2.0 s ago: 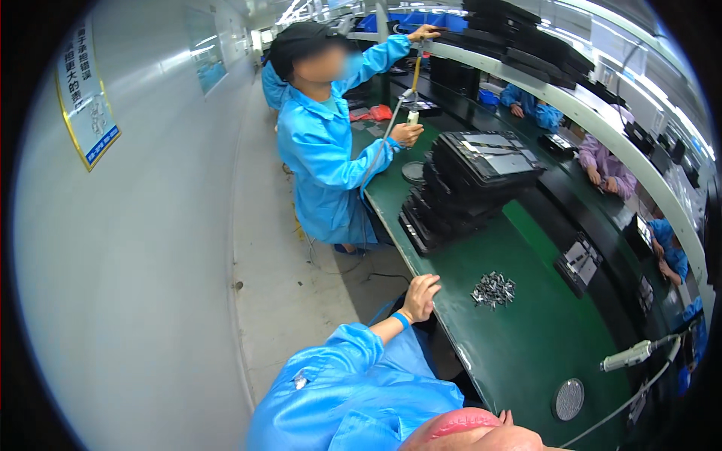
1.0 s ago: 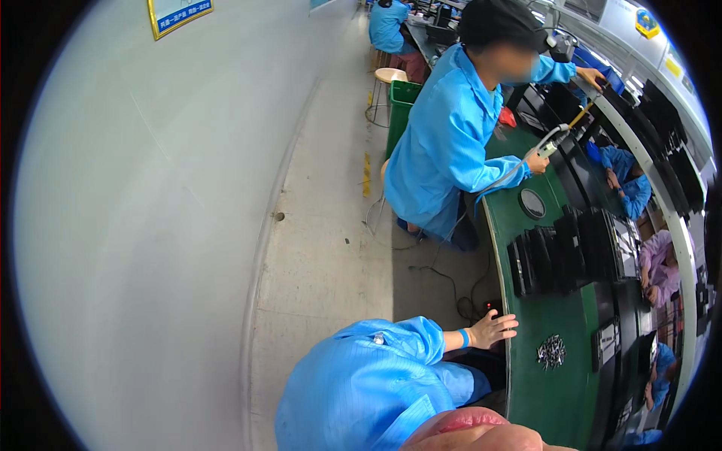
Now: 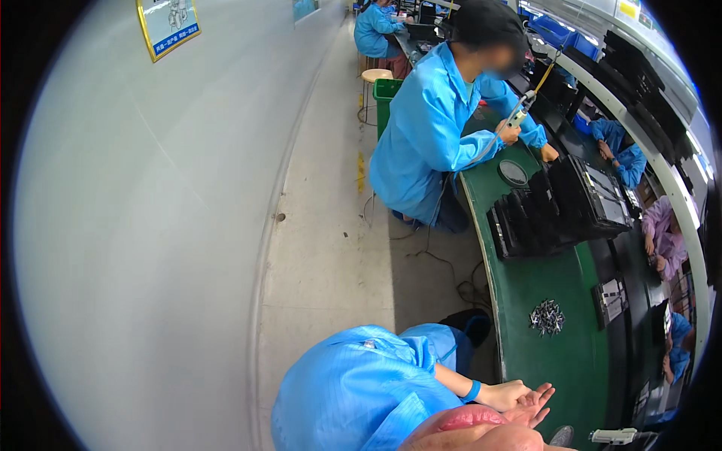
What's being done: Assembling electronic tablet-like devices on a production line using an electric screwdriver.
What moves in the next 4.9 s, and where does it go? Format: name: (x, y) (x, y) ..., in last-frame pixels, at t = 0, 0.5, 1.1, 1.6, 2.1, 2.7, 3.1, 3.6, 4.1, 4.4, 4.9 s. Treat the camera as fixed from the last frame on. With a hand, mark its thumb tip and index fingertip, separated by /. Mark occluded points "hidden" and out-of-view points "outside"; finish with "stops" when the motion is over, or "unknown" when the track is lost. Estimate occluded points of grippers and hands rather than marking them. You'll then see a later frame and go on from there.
white electric screwdriver: (614, 436) (614, 436) (614, 436) (614, 436) (614, 436) (614, 436) (614, 436) (614, 436) outside outside outside
open black tablet with silver battery: hidden hidden (614, 449) (614, 449) (596, 448) (613, 428) (601, 402) (572, 392) (548, 387) stops
left hand: (525, 407)/(528, 406) (525, 403)/(528, 403) (581, 376)/(570, 374) (576, 382)/(566, 379) (577, 397)/(568, 393) (575, 385)/(566, 382) (585, 371)/(586, 364) (568, 374)/(578, 358) (540, 367)/(559, 353) (545, 384)/(560, 374) (544, 432)/(547, 429)
right hand: (548, 409)/(553, 385) (546, 396)/(554, 387) (554, 429)/(576, 446) (564, 442)/outside outside (606, 440)/(600, 445) (593, 424)/(591, 425) (589, 440)/(610, 426) (598, 440)/(606, 437) (586, 446)/(597, 442) (591, 439)/(607, 433)

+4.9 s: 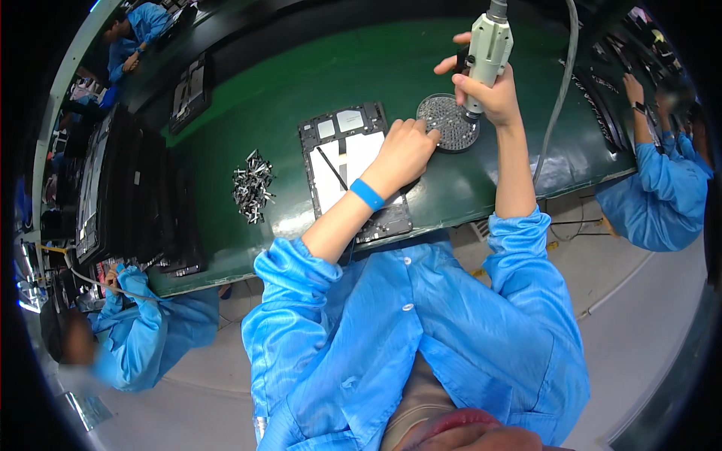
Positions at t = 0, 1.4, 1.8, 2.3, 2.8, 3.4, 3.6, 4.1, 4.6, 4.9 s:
white electric screwdriver: (487, 59) (455, 84) (445, 84) (446, 87) (451, 82) (451, 82) (452, 82) (446, 89) stops
round perforated screw tray: (448, 123) (426, 136) stops
left hand: (430, 147)/(427, 143) (324, 144)/(315, 124) (326, 146)/(316, 125) (325, 146)/(317, 125) (326, 145)/(315, 125) (320, 147)/(313, 132) stops
right hand: (457, 78)/(451, 43) (427, 98)/(428, 67) (425, 114)/(410, 82) (417, 106)/(417, 73) (421, 99)/(423, 65) (422, 100)/(423, 66) (423, 100)/(423, 68) (420, 120)/(404, 83) (418, 112)/(411, 74) (419, 113)/(412, 76)

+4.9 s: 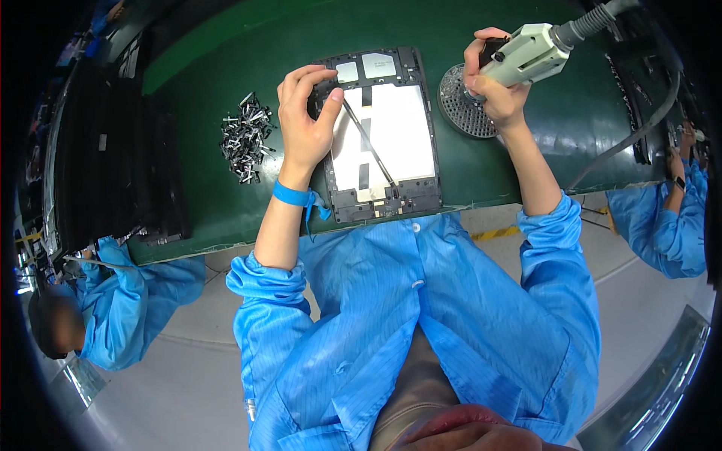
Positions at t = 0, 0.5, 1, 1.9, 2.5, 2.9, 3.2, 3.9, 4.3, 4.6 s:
white electric screwdriver: (523, 60) (532, 51) (539, 48) outside outside outside outside outside outside outside
open black tablet with silver battery: (377, 134) (379, 135) (377, 133) (377, 133) (377, 133) (377, 133) (377, 133) (377, 133) (382, 136) (396, 148)
small black and silver component: hidden hidden hidden hidden hidden (290, 98) (302, 53) (319, 62) (323, 70) (334, 83)
left hand: (342, 93)/(335, 76) (337, 89)/(332, 77) (244, 100)/(247, 93) (257, 116)/(256, 118) (286, 106)/(282, 103) (303, 96)/(298, 96) (301, 59)/(297, 58) (309, 65)/(312, 61) (315, 74)/(316, 69) (326, 86)/(325, 82)
right hand: (475, 76)/(475, 31) (480, 57)/(495, 19) (486, 50)/(508, 9) unknown

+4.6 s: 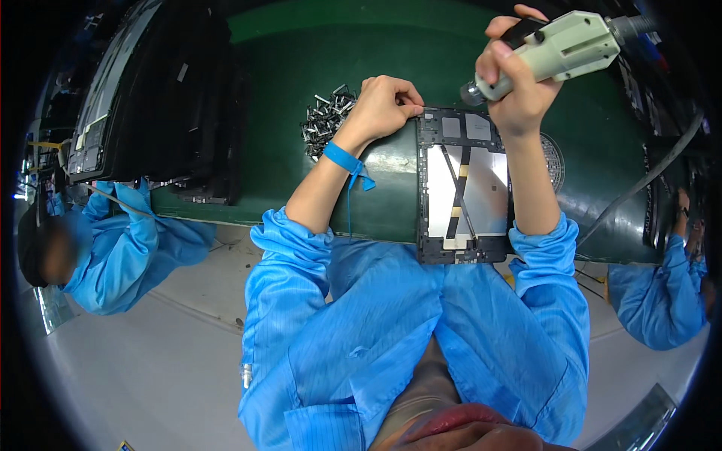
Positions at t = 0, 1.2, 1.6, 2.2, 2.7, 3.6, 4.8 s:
white electric screwdriver: (549, 55) (488, 71) (487, 71) (480, 69) (468, 67) (673, 129) hidden
open black tablet with silver battery: (464, 185) (450, 180) (446, 180) (438, 177) (431, 177) (481, 197) (566, 17)
left hand: (417, 108)/(417, 104) (422, 106)/(422, 102) (421, 106)/(422, 101) (420, 107)/(421, 101) (417, 103)/(420, 102) (445, 272)/(448, 252) (533, 69)/(531, 62)
right hand: (500, 48)/(519, 8) (444, 76)/(458, 37) (441, 77)/(455, 38) (435, 79)/(446, 41) (423, 79)/(429, 43) unknown

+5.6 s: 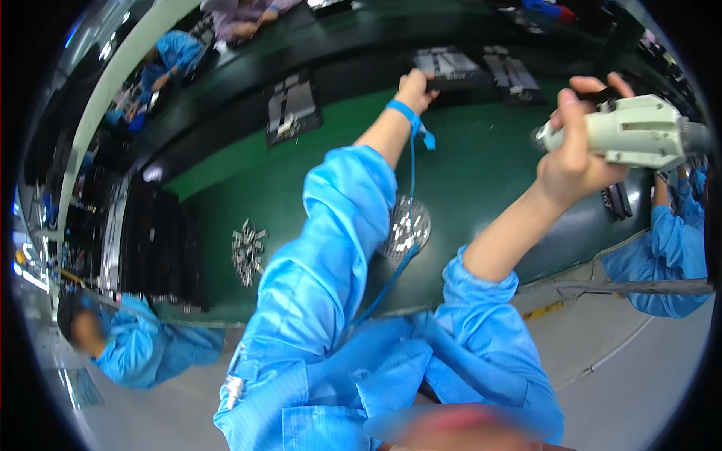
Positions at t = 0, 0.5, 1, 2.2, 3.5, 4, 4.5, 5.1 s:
white electric screwdriver: (620, 132) (474, 164) (420, 181) (402, 189) (391, 193) (395, 193) (391, 190) (388, 184)
open black tablet with silver battery: (449, 68) (251, 267) (293, 255) (300, 252) (311, 256) (317, 258) (324, 257) (324, 257)
left hand: (431, 72)/(428, 72) (251, 253)/(263, 236) (301, 301)/(279, 277) (304, 302)/(290, 284) (305, 302)/(290, 285) (303, 297)/(289, 283) (255, 261)/(255, 255) (255, 240)/(255, 235)
right hand: (570, 91)/(608, 74) (436, 176)/(443, 133) (390, 198)/(392, 160) (376, 212)/(375, 173) (367, 225)/(353, 186) (370, 213)/(369, 171) (367, 204)/(377, 146) (364, 202)/(371, 145)

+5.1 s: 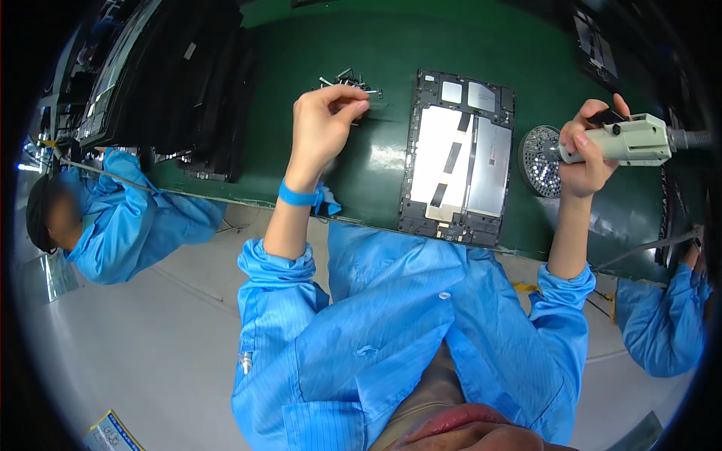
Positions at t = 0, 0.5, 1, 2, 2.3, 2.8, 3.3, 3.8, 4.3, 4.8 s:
white electric screwdriver: (618, 141) (615, 139) (547, 59) (494, 52) (492, 52) (480, 50) (474, 54) (607, 40) hidden hidden
open black tablet with silver battery: (458, 158) (458, 158) (467, 184) (466, 188) (465, 188) (467, 189) (470, 192) (463, 185) (444, 55) outside
small black and silver component: (371, 104) (427, 72) (432, 100) (434, 107) (434, 107) (432, 107) hidden hidden hidden hidden
left hand: (359, 101)/(363, 94) (418, 67)/(418, 63) (426, 97)/(428, 96) (427, 100)/(427, 99) (425, 100)/(427, 99) (425, 100)/(427, 99) (420, 94)/(427, 96) (424, 259)/(410, 223) (400, 86)/(391, 80) outside
right hand: (581, 136)/(613, 92) (575, 131)/(607, 88) (490, 62)/(507, 12) (446, 65)/(454, 16) (442, 66)/(449, 19) (427, 64)/(435, 21) (416, 70)/(424, 34) (550, 9)/outside unknown

